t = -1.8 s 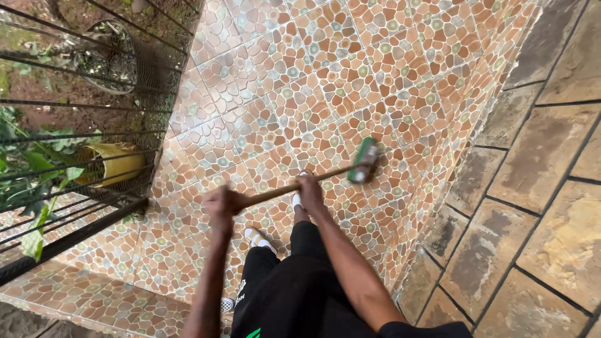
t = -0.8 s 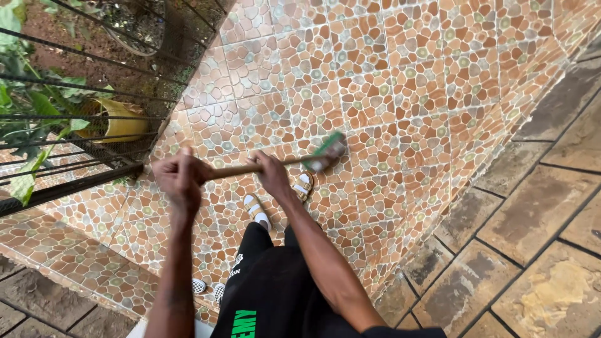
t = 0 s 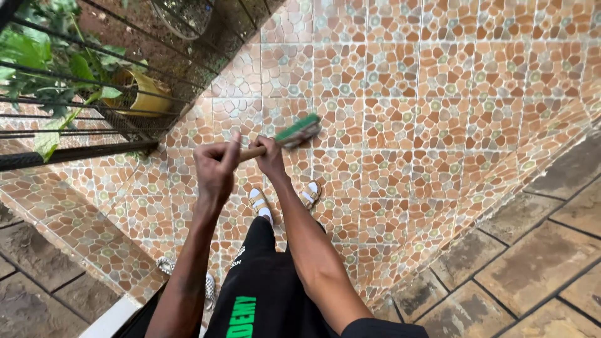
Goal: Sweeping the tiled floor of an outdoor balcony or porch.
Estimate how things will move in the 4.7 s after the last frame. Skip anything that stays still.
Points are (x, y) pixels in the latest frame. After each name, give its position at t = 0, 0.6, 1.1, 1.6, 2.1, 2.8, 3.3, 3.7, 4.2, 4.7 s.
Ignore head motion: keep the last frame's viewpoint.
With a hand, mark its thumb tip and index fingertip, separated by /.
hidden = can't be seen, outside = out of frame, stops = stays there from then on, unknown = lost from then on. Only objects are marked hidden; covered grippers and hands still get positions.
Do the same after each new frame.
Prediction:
green-bristled broom with wooden handle: (279, 144) (317, 178) (153, 52) (199, 92) (139, 58) (241, 182) (320, 294) (329, 306) (260, 253) (326, 301)
left hand: (236, 139)/(238, 168) (248, 161)/(249, 181) (74, 37)/(76, 72) (115, 59)/(126, 79) (42, 45)/(55, 74) (157, 152)/(160, 175) (275, 280)/(272, 294) (284, 290)/(278, 307) (202, 258)/(196, 279) (273, 291)/(270, 303)
right hand: (254, 143)/(253, 144) (296, 184)/(295, 184) (151, 77)/(155, 80) (191, 108)/(197, 114) (137, 84)/(144, 87) (228, 183)/(230, 179) (304, 284)/(305, 281) (313, 291)/(314, 291) (240, 236)/(237, 236) (307, 290)/(306, 290)

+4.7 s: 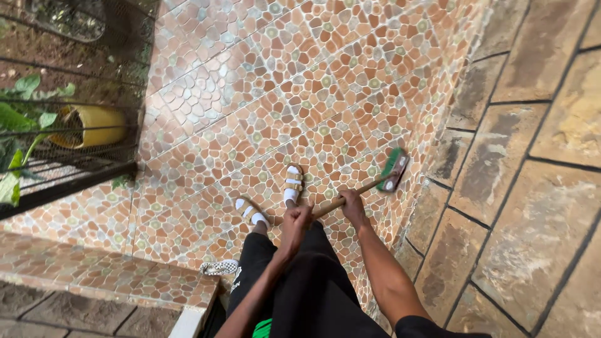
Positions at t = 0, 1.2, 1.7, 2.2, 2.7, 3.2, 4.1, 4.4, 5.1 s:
green-bristled broom with wooden handle: (360, 191) (194, 152) (24, 129) outside (183, 156) (34, 156) (295, 230) (157, 197) (147, 239)
left hand: (301, 202)/(305, 216) (104, 159)/(116, 176) outside outside (114, 168)/(117, 185) outside (240, 225)/(237, 231) (19, 206)/(40, 230) (63, 265)/(55, 279)
right hand: (339, 196)/(338, 197) (192, 160)/(191, 163) (71, 151)/(67, 154) (15, 137)/(19, 138) (190, 170)/(187, 166) (42, 167)/(41, 171) (283, 226)/(282, 226) (145, 197)/(142, 190) (166, 237)/(169, 237)

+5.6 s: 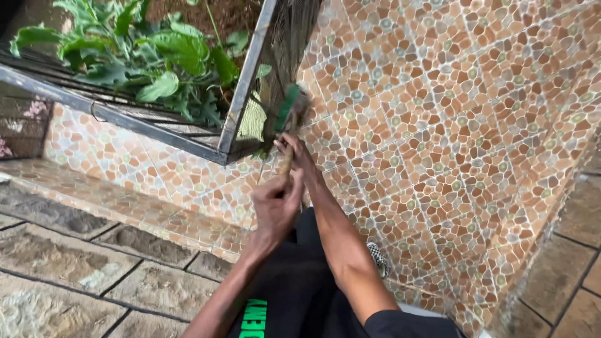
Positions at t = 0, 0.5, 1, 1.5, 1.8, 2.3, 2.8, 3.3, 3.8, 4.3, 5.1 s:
green-bristled broom with wooden handle: (290, 139) (384, 209) (310, 147) (423, 209) (520, 284) outside outside outside (573, 241) outside outside
left hand: (302, 169)/(287, 194) (314, 194)/(315, 204) (288, 152)/(282, 177) (402, 171)/(389, 199) (527, 240)/(501, 261) outside outside outside (597, 218)/(579, 232) outside outside
right hand: (278, 140)/(284, 143) (357, 205)/(361, 203) (282, 149)/(279, 148) (380, 193)/(380, 187) (466, 253)/(472, 249) (505, 317)/(507, 318) (517, 304)/(516, 301) (549, 214)/(549, 216) (513, 221)/(513, 223) (537, 77)/(535, 81) outside

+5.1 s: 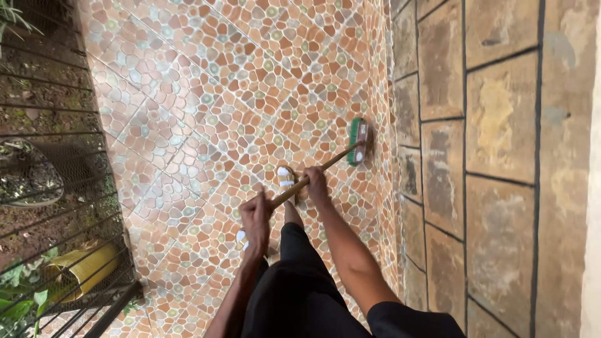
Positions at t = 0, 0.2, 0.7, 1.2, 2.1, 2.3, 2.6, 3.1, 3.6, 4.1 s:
green-bristled broom with wooden handle: (324, 167) (271, 148) (329, 141) (245, 146) (195, 145) (203, 152) (269, 139) (71, 164) (80, 132) (256, 93)
left hand: (260, 193)/(270, 208) (201, 173)/(216, 192) (252, 160)/(266, 178) (128, 181)/(151, 205) (172, 157)/(196, 184) (133, 177)/(166, 198) (196, 172)/(210, 181) outside outside (204, 109)/(216, 117)
right hand: (305, 175)/(305, 177) (248, 164)/(251, 166) (307, 158)/(308, 159) (225, 174)/(222, 173) (203, 165)/(209, 162) (211, 172)/(208, 173) (273, 152)/(269, 151) (93, 179)/(93, 181) (116, 150)/(106, 146) (259, 119)/(254, 120)

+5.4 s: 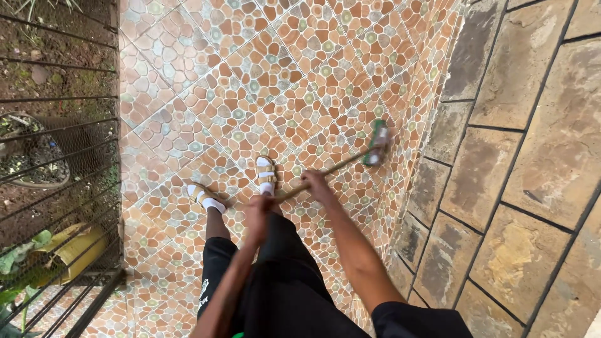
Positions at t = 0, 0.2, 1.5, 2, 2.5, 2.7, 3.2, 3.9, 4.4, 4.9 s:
green-bristled broom with wooden handle: (330, 172) (243, 172) (222, 166) (192, 159) (32, 132) outside outside (116, 88) outside (17, 125)
left hand: (266, 201)/(271, 200) (109, 216)/(131, 242) (85, 193)/(111, 215) (81, 203)/(108, 216) outside outside outside (31, 123)/(40, 155) outside (60, 199)/(68, 188)
right hand: (299, 183)/(301, 181) (197, 189)/(206, 191) (179, 175)/(189, 176) (180, 176)/(175, 176) (33, 153)/(40, 157) outside outside (132, 106)/(142, 102) (25, 121)/(4, 122) (77, 139)/(96, 124)

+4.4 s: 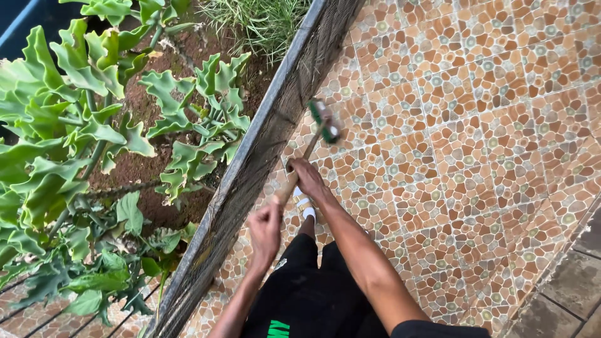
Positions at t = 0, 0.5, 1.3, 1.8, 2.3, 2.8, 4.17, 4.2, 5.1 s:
green-bristled broom with wooden handle: (305, 157) (359, 201) (382, 209) (376, 205) (375, 178) (417, 181) (479, 126) (479, 127) (451, 70)
left hand: (268, 201)/(276, 226) (406, 277)/(417, 273) (402, 287)/(397, 280) (390, 250)/(397, 237) (380, 230)/(393, 221) (429, 233)/(440, 221) (458, 164)/(464, 153) (455, 163)/(459, 154) (423, 102)/(422, 101)
right hand: (299, 172)/(290, 170) (380, 220)/(380, 207) (435, 299)/(432, 285) (402, 277)/(403, 267) (402, 264)/(403, 252) (452, 264)/(450, 249) (518, 201)/(517, 190) (517, 205)/(516, 194) (475, 132)/(482, 131)

